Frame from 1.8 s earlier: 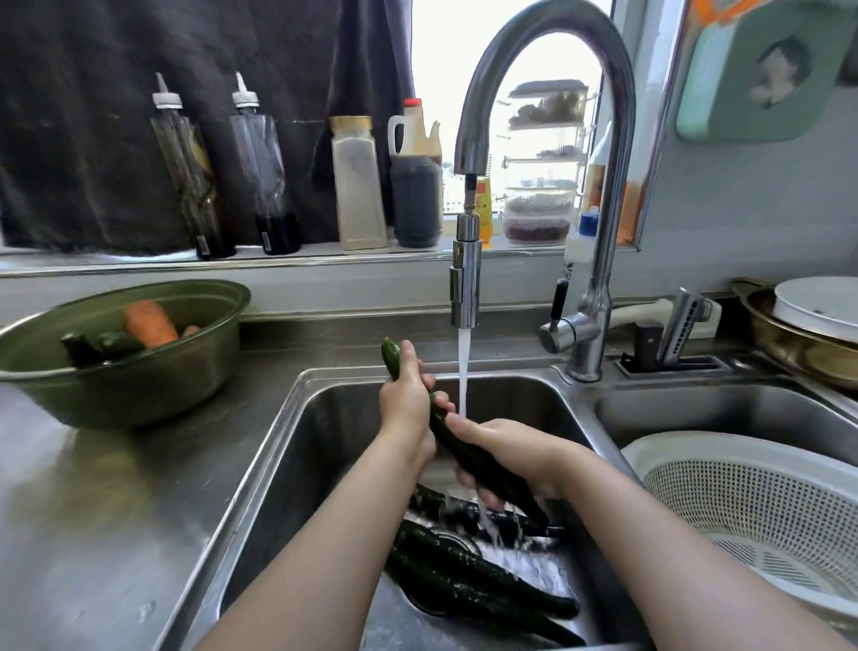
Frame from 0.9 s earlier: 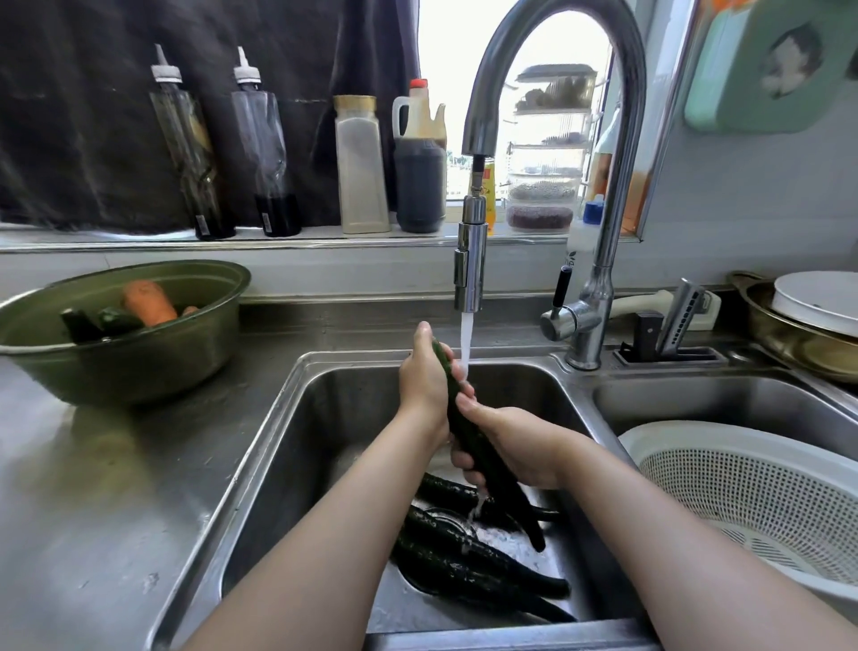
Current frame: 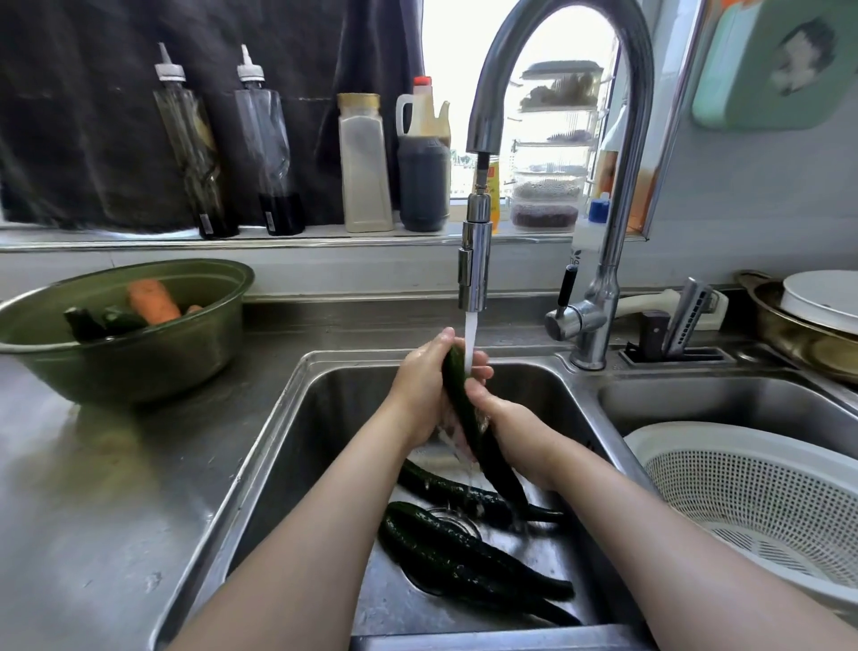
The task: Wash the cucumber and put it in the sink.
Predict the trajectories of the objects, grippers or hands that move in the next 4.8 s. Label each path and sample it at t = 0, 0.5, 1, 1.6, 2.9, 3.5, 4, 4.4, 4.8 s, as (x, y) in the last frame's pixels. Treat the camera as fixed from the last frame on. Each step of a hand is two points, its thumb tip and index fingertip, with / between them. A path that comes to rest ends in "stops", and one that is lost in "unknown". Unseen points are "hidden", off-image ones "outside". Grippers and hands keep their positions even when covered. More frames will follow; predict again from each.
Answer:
dark green cucumber: (479, 436) (470, 427) (445, 409) (462, 496) (458, 517) stops
long dark green cucumber: (123, 319) (123, 319) (123, 319) (123, 319) (80, 322) (185, 229) (392, 370) (423, 407) (438, 418)
left hand: (450, 336)/(474, 352) (399, 333)/(420, 350) (404, 356)/(402, 371) (442, 469)/(425, 474) (69, 306)/(95, 308) (178, 248)/(170, 181) (418, 392)/(428, 376) (482, 425)/(464, 412) (495, 429)/(482, 413)
right hand: (463, 378)/(439, 404) (453, 431)/(472, 456) (455, 393)/(451, 420) (466, 498)/(478, 499) (60, 349)/(64, 300) (256, 221)/(244, 196) (480, 362)/(465, 362) (567, 306)/(589, 284) (560, 283)/(554, 283)

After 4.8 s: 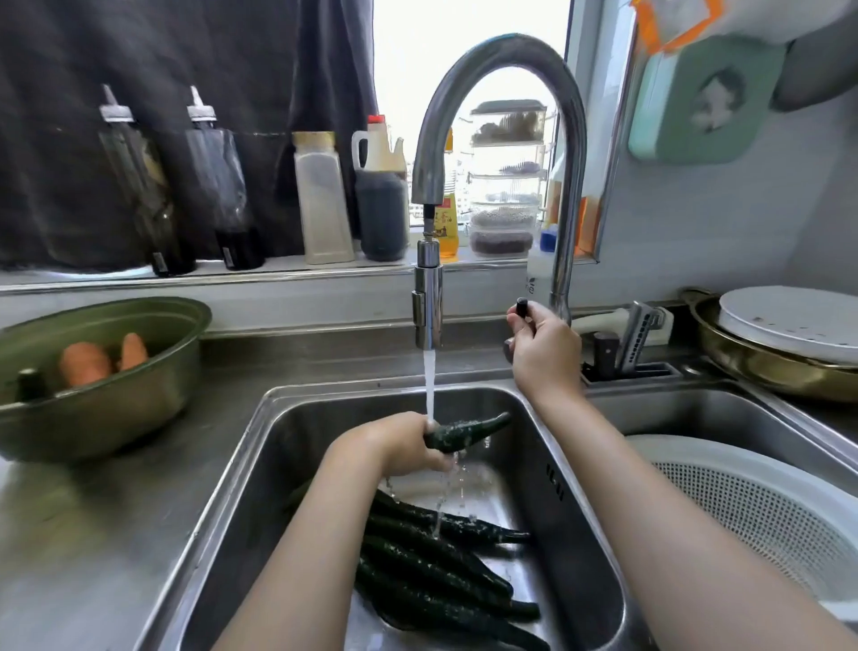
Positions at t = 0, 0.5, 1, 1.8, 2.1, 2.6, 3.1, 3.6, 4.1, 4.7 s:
long dark green cucumber: (402, 450) (401, 456) (402, 454) (399, 453) (400, 451) (418, 441) (421, 449) (422, 462) (461, 489) (464, 506)
left hand: (457, 459)/(445, 441) (454, 467)/(446, 463) (453, 461)/(439, 446) (452, 458)/(443, 453) (453, 458)/(441, 450) (454, 460)/(449, 447) (436, 438)/(385, 472) (390, 418)/(362, 451) (366, 390)/(371, 383) (409, 371)/(427, 397)
right hand: (513, 312)/(509, 311) (505, 310)/(500, 308) (514, 303)/(507, 310) (510, 308)/(503, 308) (510, 307)/(505, 310) (425, 403)/(430, 408) (415, 427)/(444, 460) (416, 440)/(448, 488) (417, 475)/(424, 480) (427, 401)/(414, 467)

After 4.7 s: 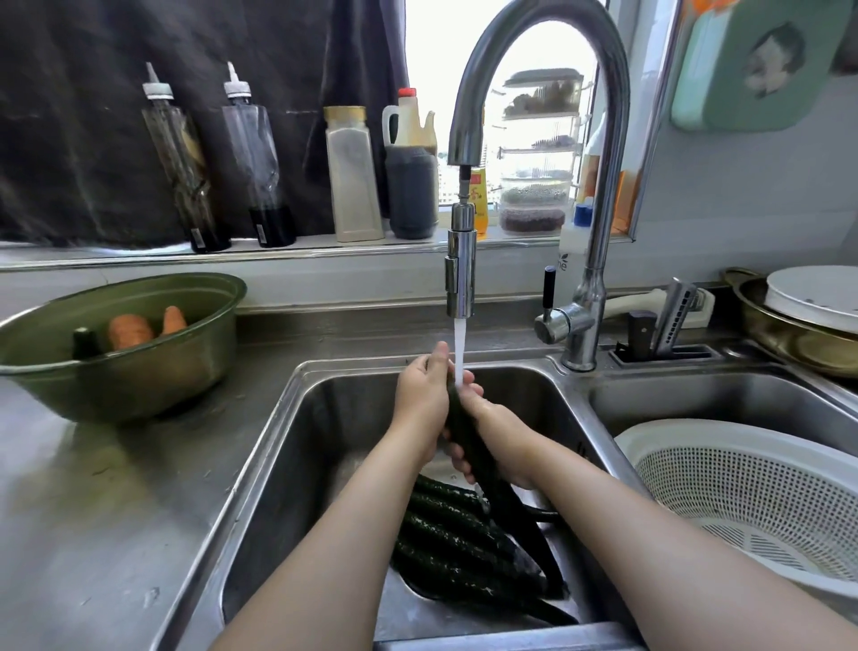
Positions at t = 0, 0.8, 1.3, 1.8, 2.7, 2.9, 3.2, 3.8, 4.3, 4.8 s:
long dark green cucumber: (493, 481) (494, 466) (492, 464) (503, 459) (483, 438) (458, 433) (420, 397) (463, 399) (466, 421) (475, 431)
left hand: (440, 344)/(458, 370) (448, 355)/(474, 366) (454, 361)/(465, 372) (447, 388)/(474, 369) (453, 367)/(467, 381) (413, 342)/(425, 368) (397, 355)/(405, 360) (439, 354)/(470, 379) (431, 336)/(443, 360) (439, 340)/(447, 360)
right hand: (457, 375)/(444, 439) (460, 369)/(438, 423) (461, 378)/(441, 407) (470, 373)/(458, 410) (452, 388)/(454, 431) (439, 427)/(437, 435) (438, 401)/(438, 430) (473, 381)/(466, 441) (459, 399)/(466, 451) (455, 374)/(452, 430)

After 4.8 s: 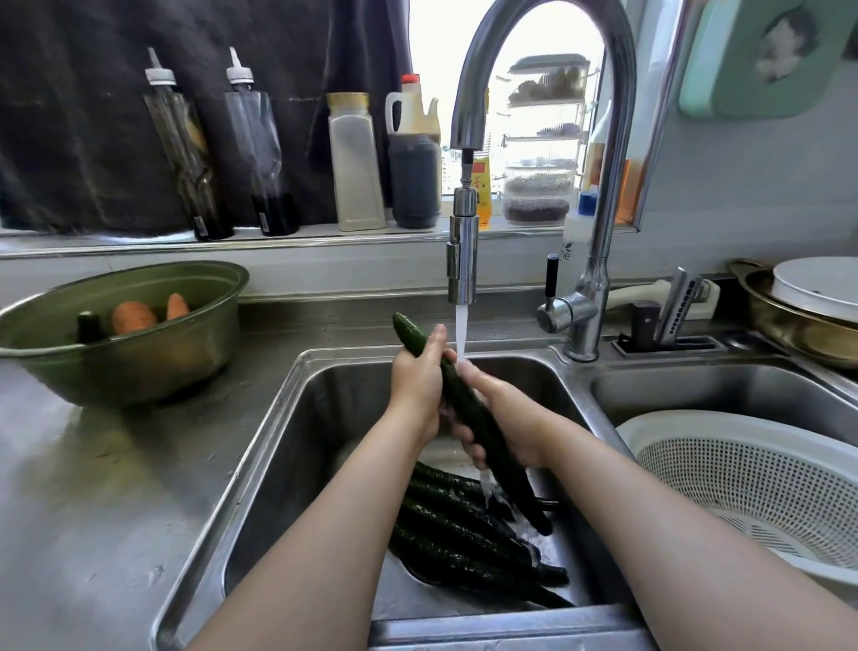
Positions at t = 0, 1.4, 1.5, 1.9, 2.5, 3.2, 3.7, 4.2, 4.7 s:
long dark green cucumber: (476, 419) (509, 445) (498, 446) (478, 417) (456, 382) (475, 417) (481, 434) (457, 422) (440, 410)
left hand: (441, 329)/(449, 348) (434, 321)/(451, 333) (409, 322)/(423, 333) (449, 348)/(461, 357) (447, 347)/(465, 353) (450, 333)/(459, 353) (463, 329)/(456, 318) (370, 321)/(390, 338) (402, 354)/(414, 376)
right hand: (457, 362)/(453, 418) (466, 367)/(459, 423) (448, 402)/(447, 423) (459, 363)/(453, 421) (475, 366)/(465, 422) (463, 393)/(467, 445) (465, 446)/(477, 470) (444, 403)/(453, 443) (415, 396)/(429, 429)

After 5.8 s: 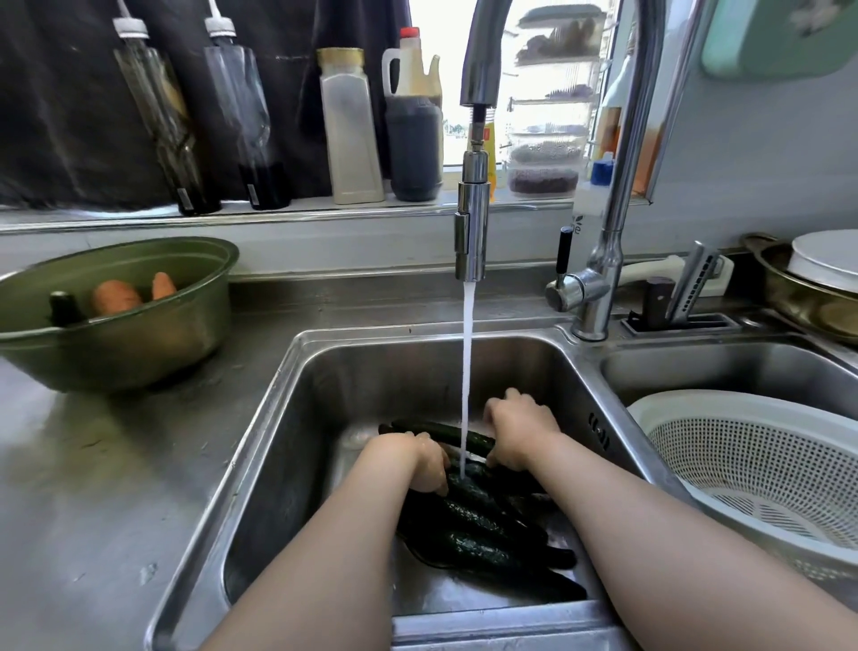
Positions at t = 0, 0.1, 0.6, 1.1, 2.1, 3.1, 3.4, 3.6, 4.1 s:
dark green cucumber: (469, 497) (470, 500) (465, 550) (431, 510) stops
dark green cucumber: (66, 310) (66, 310) (66, 310) (66, 310) (52, 316) (438, 353) (476, 385) (470, 395) (464, 410)
dark green cucumber: (480, 529) (478, 529) (472, 581) (465, 584) stops
dark green cucumber: (480, 560) (480, 560) (439, 605) hidden hidden hidden hidden hidden (406, 603)
curved dark green cucumber: (480, 472) (481, 473) (458, 471) stops
left hand: (451, 483)/(451, 458) (441, 481)/(442, 463) (427, 517)/(415, 522) (434, 426)/(426, 435) (6, 313)/(65, 309) (408, 372)/(406, 337) (467, 390)/(466, 395) (474, 393)/(477, 403) (444, 401)/(431, 425)
right hand: (490, 457)/(489, 423) (489, 446)/(487, 432) (496, 466)/(496, 468) (445, 458)/(463, 471) (37, 307)/(48, 305) (489, 354)/(471, 356) (508, 365)/(490, 374) (473, 383)/(478, 394) (477, 398)/(494, 419)

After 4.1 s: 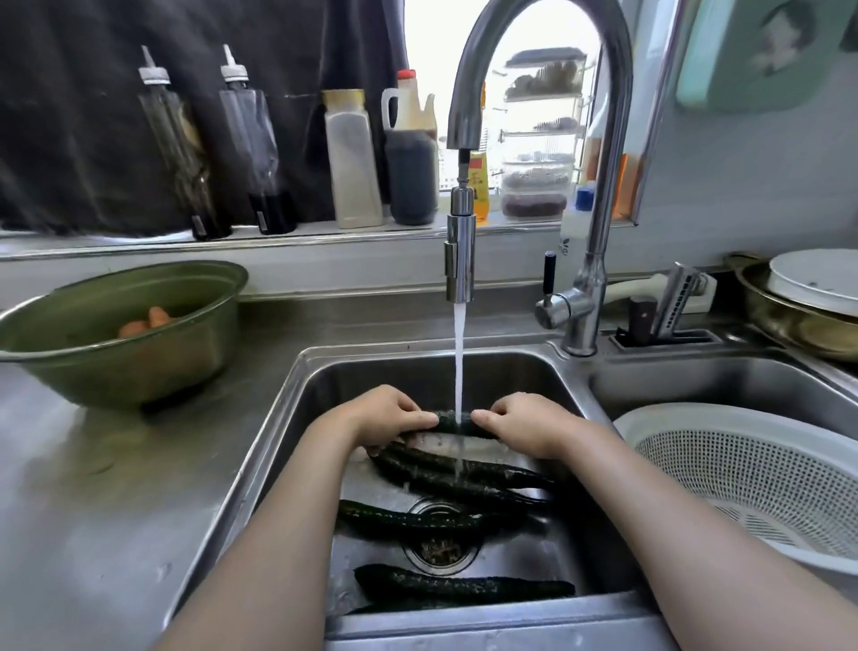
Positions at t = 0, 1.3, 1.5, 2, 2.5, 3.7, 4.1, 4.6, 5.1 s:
dark green cucumber: (459, 423) (486, 466) (482, 465) (493, 470) (482, 473) (467, 425) (453, 405) (445, 383) (449, 373)
left hand: (439, 414)/(427, 437) (438, 341)/(463, 359) (448, 351)/(456, 359) (466, 364)/(487, 371) (445, 335)/(463, 352) (386, 341)/(409, 349) (385, 336)/(410, 355) (431, 350)/(448, 350) (443, 343)/(449, 340)
right hand: (471, 411)/(488, 431) (450, 429)/(461, 421) (451, 434)/(462, 421) (463, 432)/(470, 416) (445, 420)/(456, 417) (446, 403)/(453, 434) (453, 410)/(446, 421) (460, 407)/(446, 409) (487, 367)/(475, 423)

